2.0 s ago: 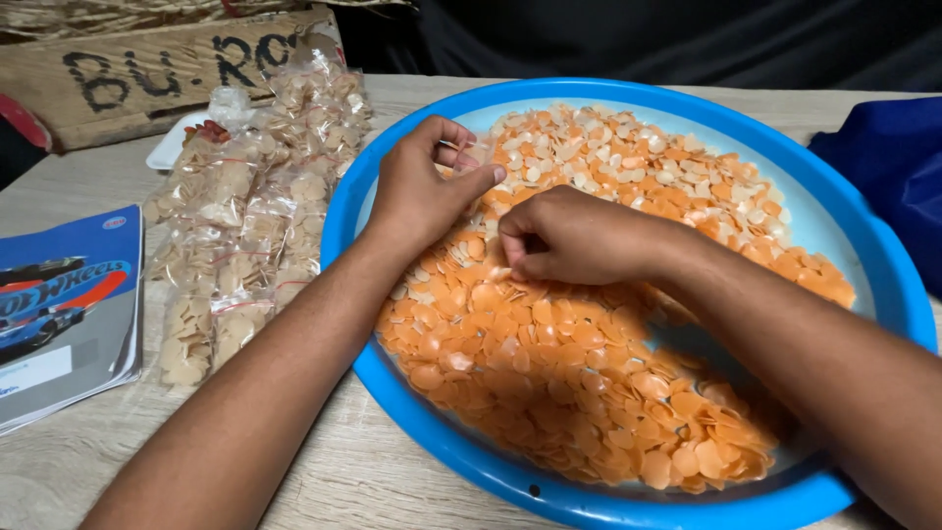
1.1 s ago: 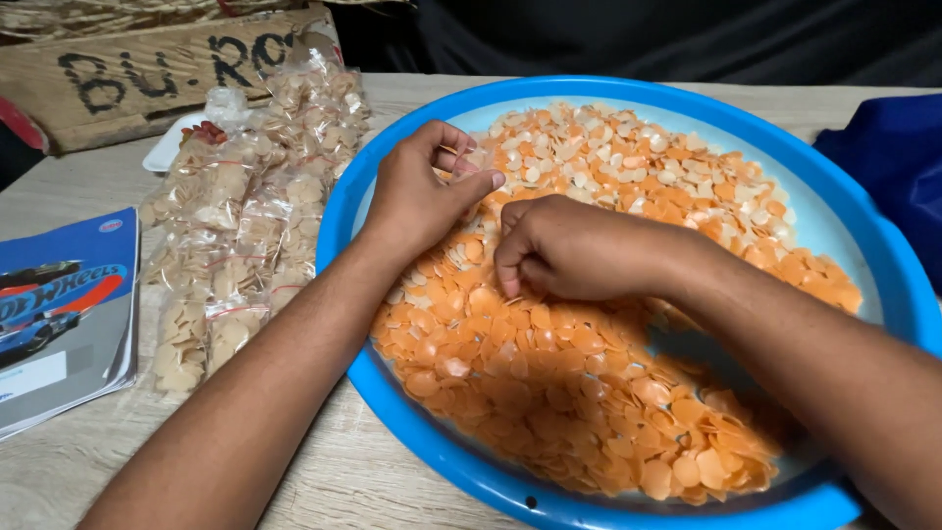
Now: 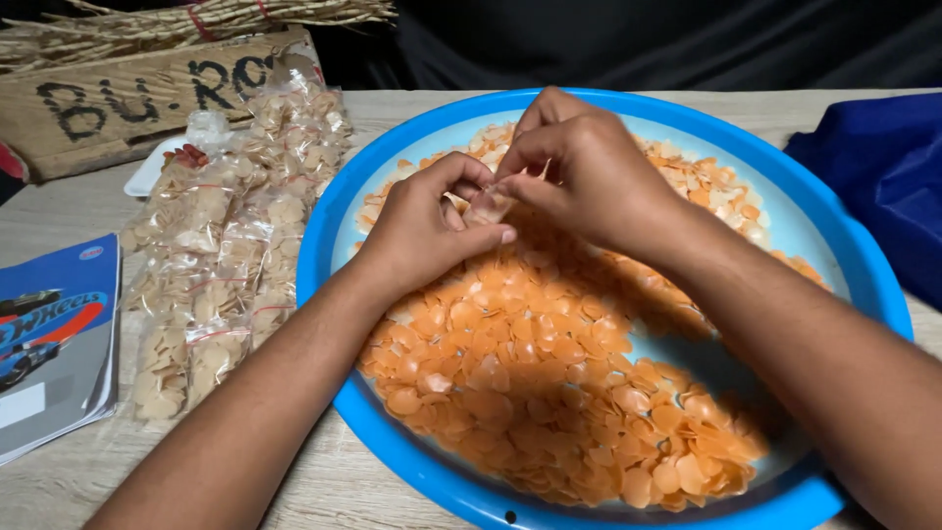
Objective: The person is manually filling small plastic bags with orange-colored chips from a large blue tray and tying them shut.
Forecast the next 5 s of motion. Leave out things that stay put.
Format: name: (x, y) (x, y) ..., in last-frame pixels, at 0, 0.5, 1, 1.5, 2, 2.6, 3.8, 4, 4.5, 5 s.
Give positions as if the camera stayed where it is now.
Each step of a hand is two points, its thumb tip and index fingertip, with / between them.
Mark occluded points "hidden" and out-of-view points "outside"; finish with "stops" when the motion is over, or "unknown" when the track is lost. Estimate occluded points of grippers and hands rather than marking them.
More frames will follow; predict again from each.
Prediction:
small clear plastic bag: (483, 208) (479, 204) (457, 186) stops
left hand: (511, 235)/(492, 192) (508, 229)/(484, 194) (477, 204)/(461, 171) stops
right hand: (503, 184)/(498, 189) (503, 180)/(482, 149) (494, 343)/(497, 349) (527, 373)/(516, 355) (496, 305)/(496, 312) (520, 279)/(533, 293) (487, 364)/(499, 375) (495, 349)/(507, 361) (496, 326)/(501, 327) (505, 303)/(497, 320)

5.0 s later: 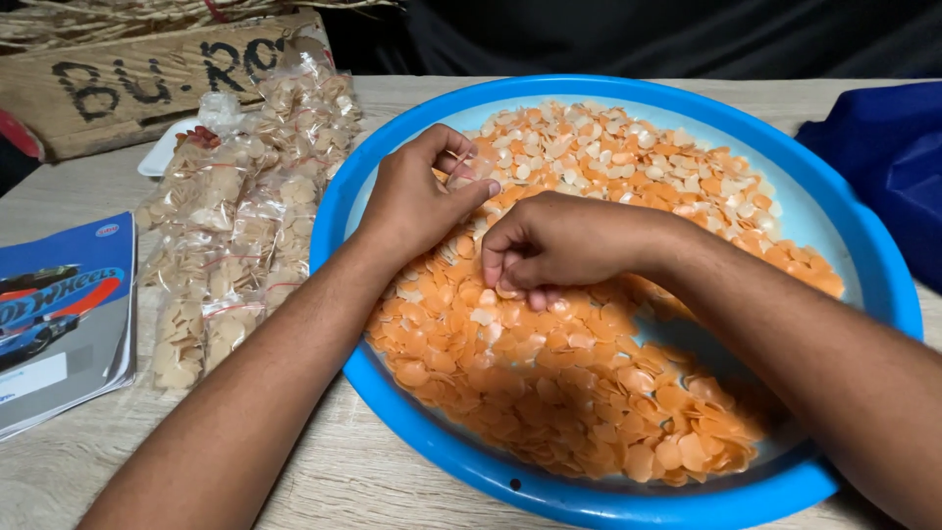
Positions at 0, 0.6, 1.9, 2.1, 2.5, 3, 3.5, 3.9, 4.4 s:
small clear plastic bag: (467, 171) (467, 171) (468, 173) (467, 172) (472, 172) (510, 191) (510, 177) (510, 190) (460, 172)
pinch of pale chips: (508, 290) (485, 302) (494, 313) (488, 334) (516, 227) (531, 165) (527, 154) hidden hidden
left hand: (487, 186)/(472, 156) (488, 186)/(471, 157) (486, 189)/(471, 159) (486, 189)/(471, 159) (489, 189)/(478, 160) (519, 222)/(515, 177) (531, 209)/(514, 170) (535, 221)/(522, 185) (488, 165)/(458, 159)
right hand: (510, 282)/(501, 299) (498, 303)/(507, 303) (489, 338)/(501, 340) (487, 352)/(497, 354) (503, 239)/(488, 263) (538, 175)/(518, 166) (525, 127)/(529, 102) (503, 136)/(500, 126) (462, 391)/(396, 371)

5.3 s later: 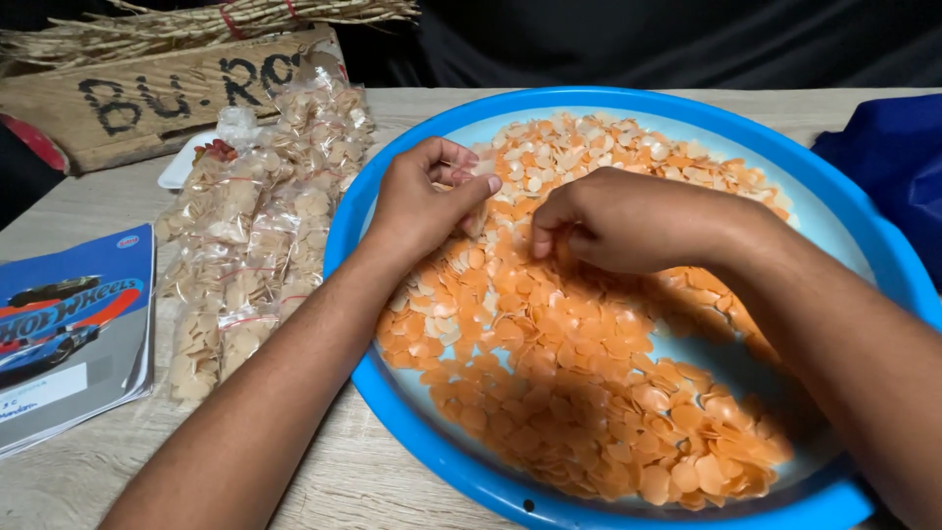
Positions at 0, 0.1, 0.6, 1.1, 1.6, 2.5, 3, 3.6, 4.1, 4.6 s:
small clear plastic bag: (475, 185) (477, 186) (477, 187) (478, 186) (477, 189) (503, 204) (517, 216) (486, 191) stops
pinch of pale chips: hidden hidden (492, 304) (526, 272) (524, 255) (521, 225) hidden hidden hidden hidden
left hand: (489, 183)/(477, 167) (489, 184)/(478, 168) (488, 184)/(477, 167) (488, 185)/(478, 169) (488, 186)/(478, 170) (505, 206)/(513, 175) (528, 239)/(526, 197) (498, 195)/(486, 169) (504, 199)/(490, 174) (499, 195)/(499, 174)
right hand: (566, 238)/(546, 261) (547, 241)/(516, 266) (501, 298)/(510, 314) (528, 282)/(520, 290) (523, 313)/(530, 313) (551, 215)/(548, 241) (552, 166)/(528, 158) (449, 353)/(443, 341) (475, 308)/(478, 307) (495, 236)/(484, 237)

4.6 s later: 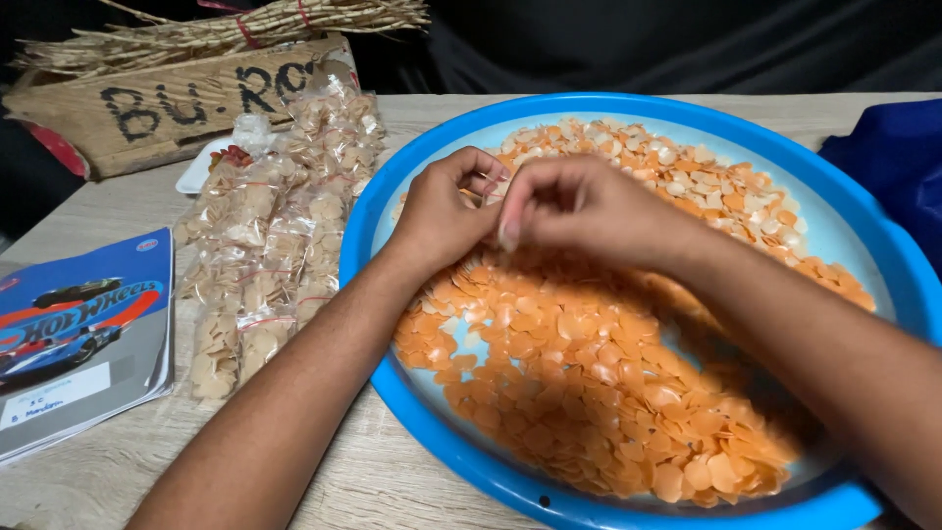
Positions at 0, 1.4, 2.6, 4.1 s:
small clear plastic bag: (493, 197) (486, 179) stops
left hand: (508, 199)/(507, 178) (497, 185)/(480, 168) stops
right hand: (506, 237)/(495, 238) (471, 314)/(470, 323) (479, 296)/(471, 308) (477, 298)/(476, 317)

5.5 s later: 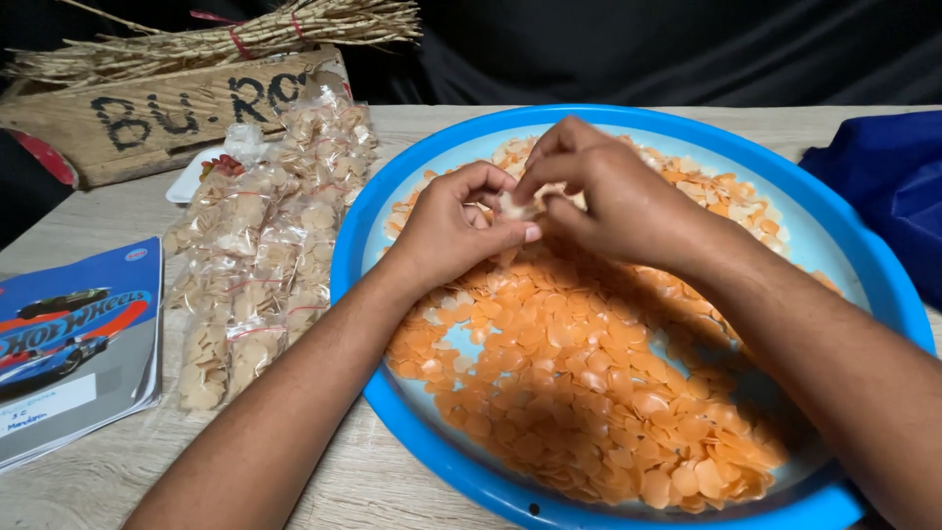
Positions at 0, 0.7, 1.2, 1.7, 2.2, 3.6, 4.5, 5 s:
small clear plastic bag: (512, 218) (503, 228) (481, 200) (481, 195) (480, 197) (501, 206) (502, 208) (479, 188)
left hand: (535, 230)/(520, 189) (517, 244)/(517, 205) (489, 198)/(494, 174) (489, 199)/(478, 168) (487, 202)/(480, 170) (511, 222)/(514, 176) (511, 222)/(505, 174) (480, 195)/(472, 160)
right hand: (548, 200)/(527, 206) (557, 217)/(510, 223) (509, 216)/(493, 217) (454, 337)/(465, 343) (462, 324)/(447, 345) (520, 183)/(514, 187) (606, 231)/(609, 226) (539, 331)/(493, 300)

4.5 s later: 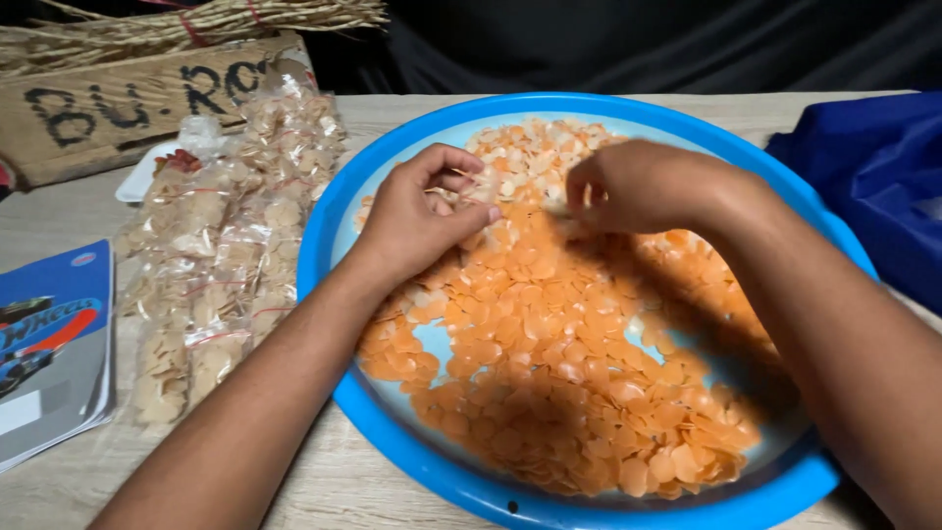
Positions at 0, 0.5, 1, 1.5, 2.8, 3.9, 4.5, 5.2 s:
small clear plastic bag: (474, 199) (450, 178) (444, 179) (450, 183) stops
left hand: (484, 213)/(477, 164) (451, 186)/(442, 149) (465, 181)/(443, 156) (452, 187)/(444, 153) (466, 199)/(459, 160) (463, 193)/(454, 160) stops
right hand: (580, 220)/(583, 215) (516, 323)/(469, 294) (536, 176)/(515, 158) (563, 204)/(563, 219) (518, 254)/(515, 246) (466, 269)/(471, 278) (469, 317)/(459, 329) (473, 323)/(481, 343)

